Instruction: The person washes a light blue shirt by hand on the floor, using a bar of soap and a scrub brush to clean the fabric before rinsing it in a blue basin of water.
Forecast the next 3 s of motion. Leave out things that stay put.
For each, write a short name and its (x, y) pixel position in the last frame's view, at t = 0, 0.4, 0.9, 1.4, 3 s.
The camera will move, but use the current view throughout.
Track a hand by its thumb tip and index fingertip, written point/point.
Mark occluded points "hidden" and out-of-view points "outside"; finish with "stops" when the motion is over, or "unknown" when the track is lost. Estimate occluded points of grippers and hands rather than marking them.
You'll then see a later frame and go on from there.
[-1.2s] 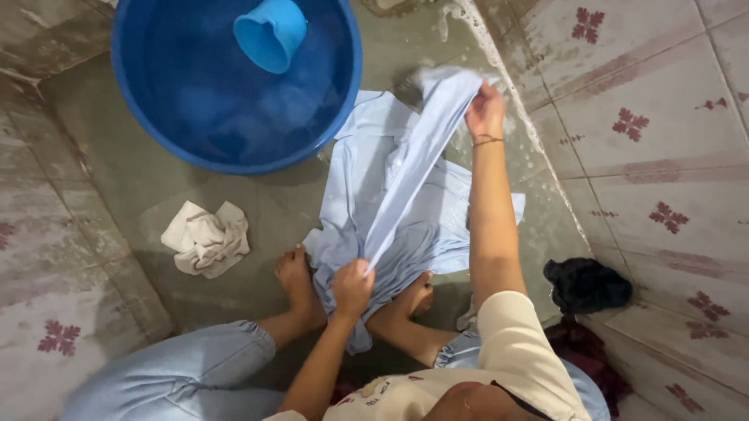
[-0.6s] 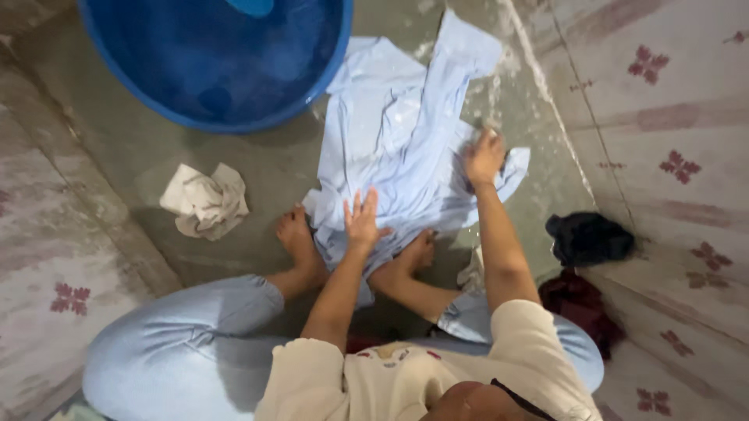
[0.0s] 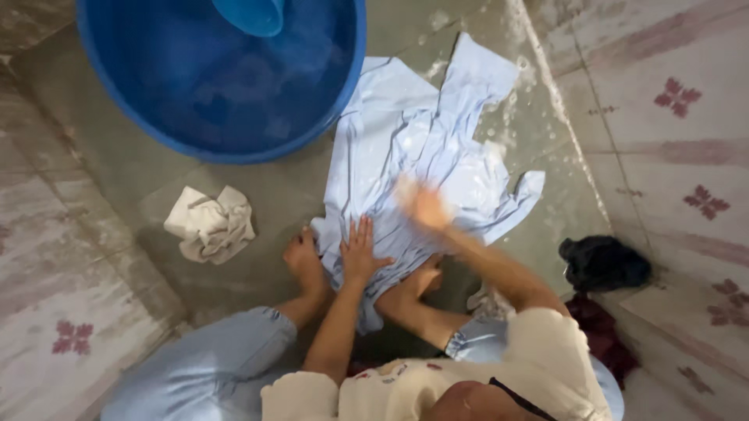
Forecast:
light blue shirt: (412, 170) (417, 165) (422, 170) (410, 161) (401, 188)
white soap bar: (407, 191) (468, 98) (484, 204) (450, 184) (466, 85)
left hand: (394, 263)/(367, 218) (403, 240)/(377, 205) (414, 202)/(411, 199) (407, 229)/(396, 225) (394, 265)/(384, 262)
right hand: (406, 200)/(406, 178) (465, 96)/(483, 75) (471, 199)/(499, 183) (434, 198)/(446, 188) (451, 99)/(466, 80)

